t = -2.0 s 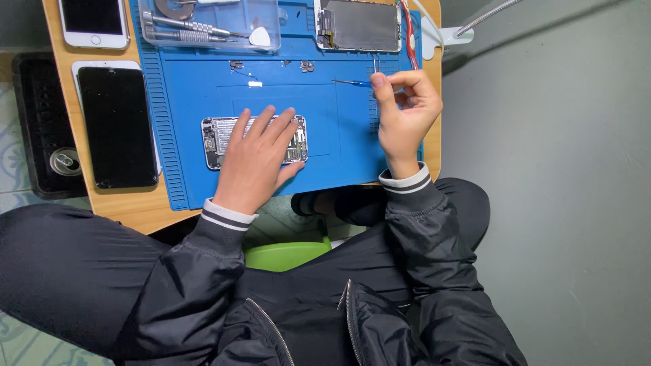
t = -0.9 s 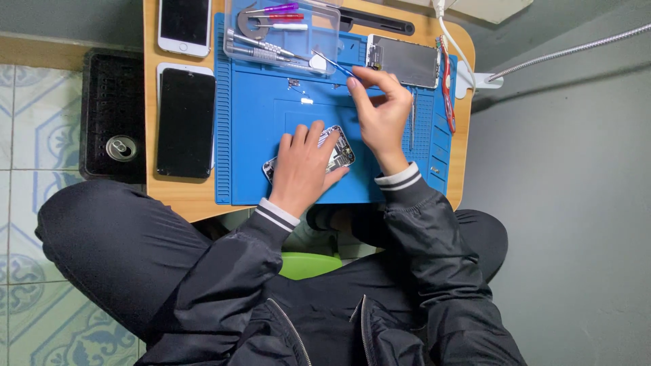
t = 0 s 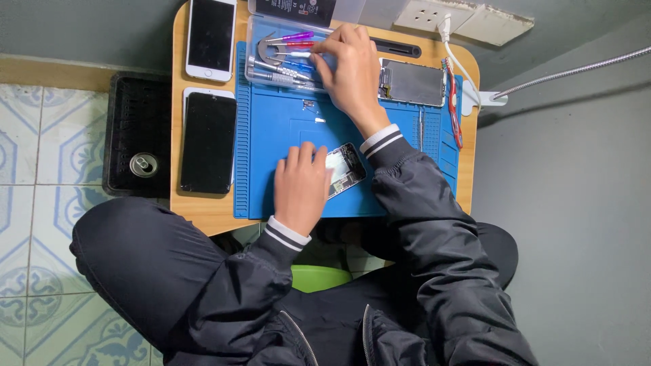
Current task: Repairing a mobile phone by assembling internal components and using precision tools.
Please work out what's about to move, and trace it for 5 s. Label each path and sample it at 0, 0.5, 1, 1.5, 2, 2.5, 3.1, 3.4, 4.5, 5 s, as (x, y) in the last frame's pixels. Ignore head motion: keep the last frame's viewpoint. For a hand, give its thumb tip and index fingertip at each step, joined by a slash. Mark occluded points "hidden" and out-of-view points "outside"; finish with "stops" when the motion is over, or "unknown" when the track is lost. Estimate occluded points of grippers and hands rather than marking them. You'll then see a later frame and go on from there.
opened phone chassis: (323, 175) (324, 178) (337, 172) (342, 176) stops
white-handled screwdriver: (299, 54) (326, 50) (391, 139) (350, 123) (339, 122) (371, 151) (377, 157) stops
left hand: (330, 170)/(322, 151) (312, 159)/(309, 163) (318, 163)/(320, 156) (322, 175)/(325, 174) (323, 176)/(327, 174) (347, 163)/(346, 150) (348, 163)/(350, 162) (349, 163)/(352, 162) (351, 164)/(350, 156) (352, 163)/(352, 162)
right hand: (311, 54)/(313, 51) (340, 55)/(339, 49) (387, 139)/(384, 135) (348, 122)/(341, 115) (336, 121)/(329, 113) (382, 143)/(370, 149) (392, 149)/(377, 155) (389, 151)/(376, 157) stops

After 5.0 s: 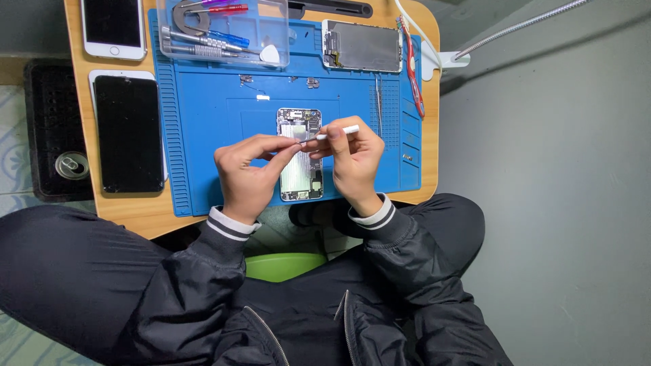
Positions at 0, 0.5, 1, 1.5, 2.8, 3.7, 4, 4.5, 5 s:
white-handled screwdriver: (329, 134) (330, 137) (333, 134) (305, 108) (289, 107) (285, 108) stops
left hand: (298, 142)/(296, 141) (298, 145)/(297, 146) (304, 151)/(294, 129) (289, 145)/(278, 127) (289, 151)/(280, 127) stops
right hand: (333, 125)/(324, 132) (333, 130)/(323, 136) (337, 126)/(326, 135) (299, 102)/(297, 110) (276, 103)/(277, 84) (287, 103)/(278, 94) (287, 103)/(274, 86) (284, 108)/(277, 95) (283, 103)/(279, 99)

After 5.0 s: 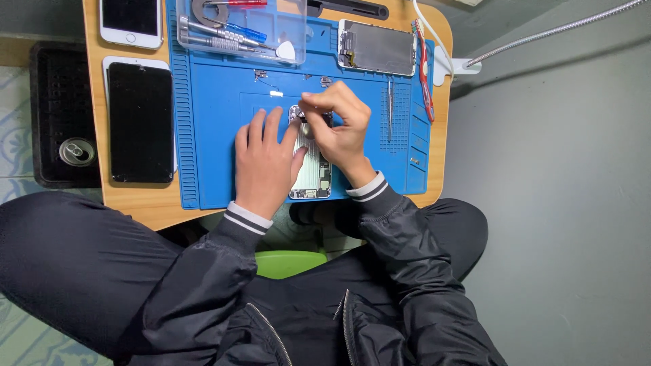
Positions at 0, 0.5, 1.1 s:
white-handled screwdriver: (303, 106) (305, 106) (343, 100)
right hand: (301, 99)/(299, 95) (304, 96)/(305, 98) (345, 89)/(356, 82)

